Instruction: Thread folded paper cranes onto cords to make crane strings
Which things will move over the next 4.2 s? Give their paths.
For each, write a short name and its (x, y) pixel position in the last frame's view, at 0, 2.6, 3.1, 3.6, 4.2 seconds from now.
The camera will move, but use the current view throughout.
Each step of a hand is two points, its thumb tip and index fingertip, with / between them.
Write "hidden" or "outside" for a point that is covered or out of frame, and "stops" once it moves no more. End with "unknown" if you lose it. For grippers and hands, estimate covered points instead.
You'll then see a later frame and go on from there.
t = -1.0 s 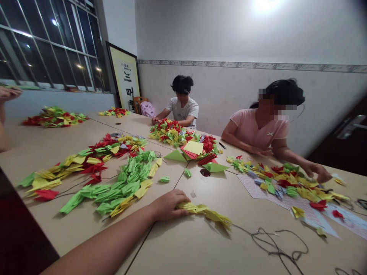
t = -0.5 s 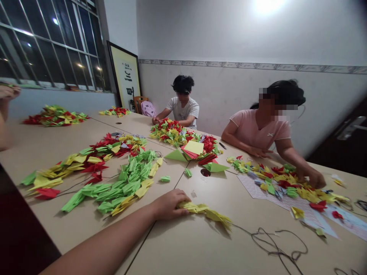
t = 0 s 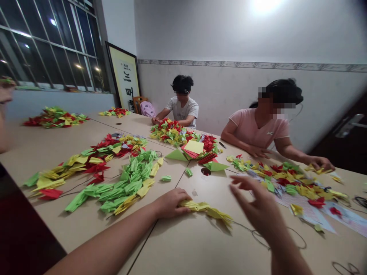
short string of yellow paper cranes: (206, 210) (200, 211) (200, 212) (201, 212) (195, 207)

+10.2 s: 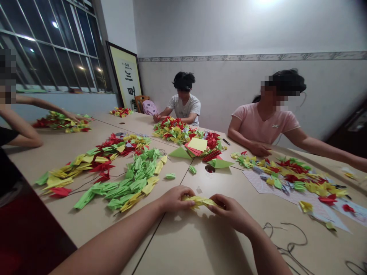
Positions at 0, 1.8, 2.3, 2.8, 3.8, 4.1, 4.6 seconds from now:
left hand: (195, 203)/(196, 199) (198, 211)/(197, 203) (197, 211)/(197, 203) (197, 210)/(197, 203) (196, 207)/(195, 200) (195, 208)/(196, 200) (204, 214)/(202, 200)

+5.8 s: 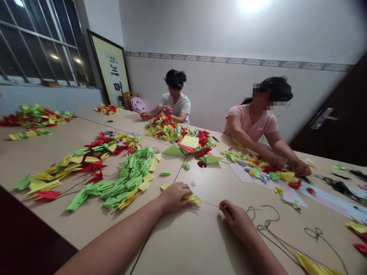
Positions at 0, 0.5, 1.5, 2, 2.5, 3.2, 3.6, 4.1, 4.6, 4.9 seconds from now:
short string of yellow paper cranes: (191, 198) (190, 198) (199, 186) (220, 164) (238, 160) (213, 208) (209, 202) stops
left hand: (194, 204)/(193, 197) (193, 209)/(195, 189) (185, 208)/(189, 188) (193, 204)/(196, 192) (221, 214)/(216, 187) (182, 200)/(188, 195) (183, 198)/(186, 193) (181, 197)/(183, 194) (178, 195)/(180, 192) (176, 195)/(179, 193)
right hand: (223, 207)/(221, 211) (224, 208)/(223, 212) (234, 149)/(236, 154) (256, 91)/(251, 99) (336, 62)/(306, 85) unknown

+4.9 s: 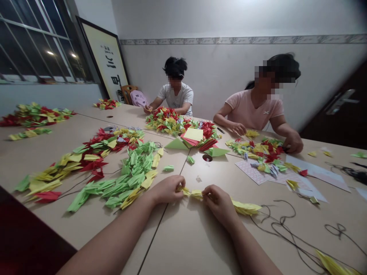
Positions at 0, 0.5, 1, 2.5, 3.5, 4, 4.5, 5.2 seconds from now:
short string of yellow paper cranes: (218, 200) (217, 200) (218, 201) (209, 199) (218, 205) (204, 199) (202, 199) (198, 198)
left hand: (181, 192)/(184, 190) (184, 193)/(189, 190) (192, 201)/(193, 192) (192, 197)/(193, 192) (199, 203)/(200, 194) (238, 223)/(234, 200) (240, 219)/(234, 208) (233, 215)/(230, 208)
right hand: (208, 195)/(204, 196) (204, 195)/(199, 198) (200, 198)/(198, 194) (211, 202)/(208, 198) (236, 212)/(226, 198) (246, 215)/(241, 197) (248, 215)/(247, 217) (265, 208)/(265, 213)

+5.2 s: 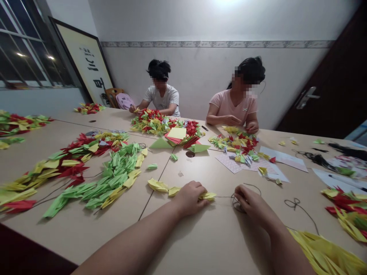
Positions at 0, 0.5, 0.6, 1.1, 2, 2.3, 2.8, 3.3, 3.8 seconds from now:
short string of yellow paper cranes: (179, 192) (179, 192) (179, 192) (176, 191) (180, 192) (178, 192) (176, 191) (171, 190) (172, 187)
left hand: (209, 203)/(207, 197) (208, 203)/(207, 196) (208, 203)/(207, 197) (204, 202)/(201, 196) (175, 196)/(177, 189) (169, 196)/(172, 189) (165, 196)/(171, 185) (164, 189)/(166, 186) (159, 189)/(164, 185)
right hand: (236, 193)/(237, 198) (220, 198)/(218, 202) (222, 198)/(220, 201) (231, 199)/(229, 202) (187, 197)/(187, 185) (186, 199)/(182, 195) (183, 199)/(181, 190) (175, 192)/(173, 196) (180, 188)/(176, 189)

